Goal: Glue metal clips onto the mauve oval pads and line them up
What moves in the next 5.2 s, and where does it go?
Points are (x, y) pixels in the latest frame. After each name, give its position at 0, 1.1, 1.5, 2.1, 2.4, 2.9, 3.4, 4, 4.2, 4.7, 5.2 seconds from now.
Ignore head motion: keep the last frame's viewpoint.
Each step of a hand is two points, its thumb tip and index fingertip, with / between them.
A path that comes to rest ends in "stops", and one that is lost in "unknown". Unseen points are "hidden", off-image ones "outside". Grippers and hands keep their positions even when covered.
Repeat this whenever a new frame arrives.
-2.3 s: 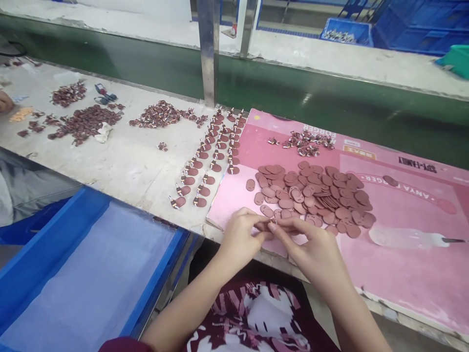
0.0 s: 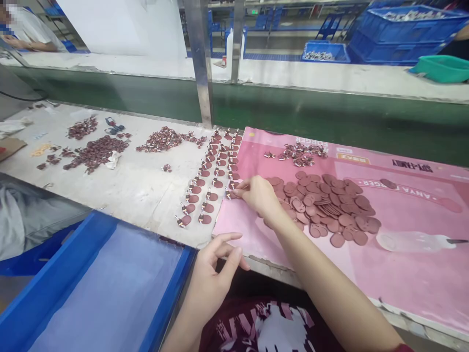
translucent glue bottle: (412, 242) (412, 242) (412, 242) (358, 245) (329, 247) (318, 240) (316, 240) (317, 241) (317, 240) (325, 242) (323, 241)
mauve oval pad: hidden (270, 222) (270, 222) (270, 229) (271, 233) stops
left hand: (239, 247)/(241, 238) (253, 204)/(257, 194) (256, 200)/(257, 195) (262, 235)/(276, 227) (269, 236)/(276, 229) (272, 236)/(278, 228) stops
right hand: (235, 191)/(233, 194) (384, 249)/outside (370, 237)/(396, 225) unknown

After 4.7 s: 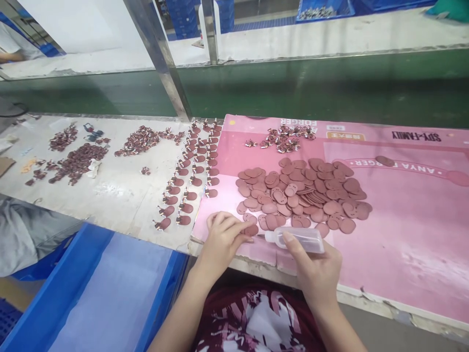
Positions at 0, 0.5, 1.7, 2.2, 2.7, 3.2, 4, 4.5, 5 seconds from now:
translucent glue bottle: (297, 240) (293, 239) (431, 257) stops
small metal clip: hidden hidden hidden hidden hidden (262, 224) (248, 233) stops
left hand: (251, 234)/(255, 224) (251, 233)/(255, 224) (242, 234)/(254, 224) (244, 237)/(250, 229) (244, 236)/(253, 224) (250, 239)/(252, 229) (250, 239)/(252, 231) stops

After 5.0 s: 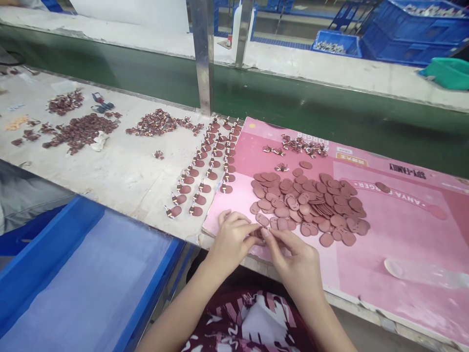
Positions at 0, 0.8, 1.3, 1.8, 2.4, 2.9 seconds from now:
mauve oval pad: (258, 233) (254, 231) (252, 232) (255, 233) (229, 216) (221, 202)
small metal clip: (262, 231) (258, 228) (257, 230) (264, 233) (231, 215) (217, 200)
left hand: (258, 235)/(265, 234) (255, 236)/(263, 237) (255, 237)/(263, 237) (260, 241)/(264, 230) (220, 240)/(215, 216) (201, 237)/(203, 260)
right hand: (265, 232)/(260, 237) (263, 227)/(259, 233) (261, 229)/(258, 234) (280, 221)/(274, 225) (233, 209)/(232, 214) (227, 198)/(224, 200)

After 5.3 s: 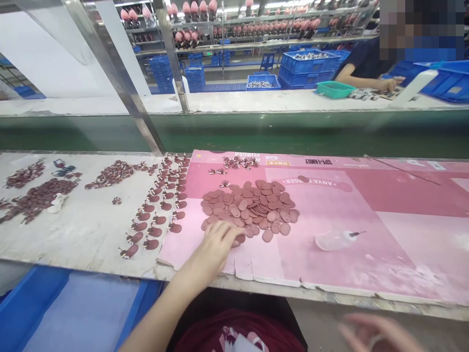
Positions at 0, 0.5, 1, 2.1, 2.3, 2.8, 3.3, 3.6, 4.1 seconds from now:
translucent glue bottle: (335, 240) (330, 238) (274, 268) (258, 255) (261, 256) (258, 255) (260, 255) (258, 255) (264, 257)
mauve oval pad: (240, 239) (229, 255) (226, 252) stops
left hand: (231, 240)/(246, 235) (224, 258)/(236, 247) (231, 262)/(231, 249) stops

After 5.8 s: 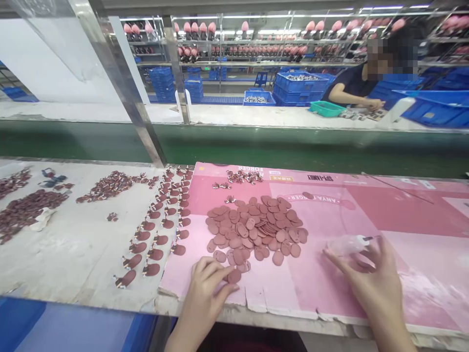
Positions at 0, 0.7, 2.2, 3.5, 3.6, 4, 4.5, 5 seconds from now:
mauve oval pad: (234, 277) (230, 278) (229, 279) (227, 279) (227, 280) (225, 280) (224, 280) (221, 279)
left hand: (236, 285)/(238, 273) (233, 282)/(237, 267) (235, 284)/(236, 271) (225, 281)/(236, 273) (224, 282)/(236, 276) (222, 285)/(235, 282) (225, 284)/(234, 276) (229, 284)/(232, 271)

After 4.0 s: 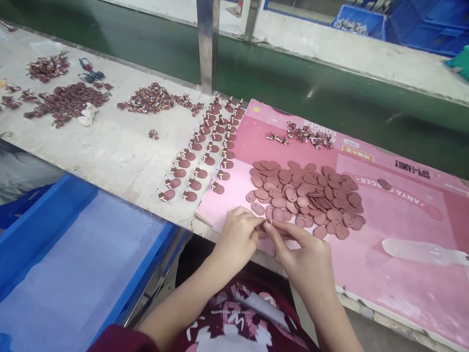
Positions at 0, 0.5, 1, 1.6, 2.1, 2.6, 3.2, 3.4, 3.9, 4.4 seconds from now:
translucent glue bottle: (422, 252) (422, 252) (422, 252) (422, 252) (422, 252) (422, 252) (422, 252) (422, 252) (411, 240) (425, 247)
mauve oval pad: (261, 227) (260, 226) (260, 225) (238, 223) (216, 202) stops
small metal clip: (266, 223) (265, 223) (266, 222) (243, 222) (212, 200) (209, 200) stops
pile of mauve oval pads: (306, 197) (306, 197) (306, 197) (306, 197) (306, 197) (306, 197) (306, 197) (306, 197) (328, 201) (351, 211)
left hand: (252, 229)/(268, 232) (256, 229)/(269, 226) (263, 231)/(270, 222) (236, 233)/(236, 210) (166, 205)/(178, 222) (174, 208)/(187, 220) (214, 176)/(229, 188) (259, 160)/(265, 172) (310, 217)/(295, 175) (342, 192)/(344, 175)
right hand: (270, 226)/(266, 225) (268, 226)/(265, 225) (274, 224)/(271, 225) (240, 219)/(240, 220) (216, 198)/(216, 200) (216, 198)/(215, 201) (302, 229)/(329, 222) (384, 248)/outside (395, 233)/(393, 238) (411, 236)/(407, 241)

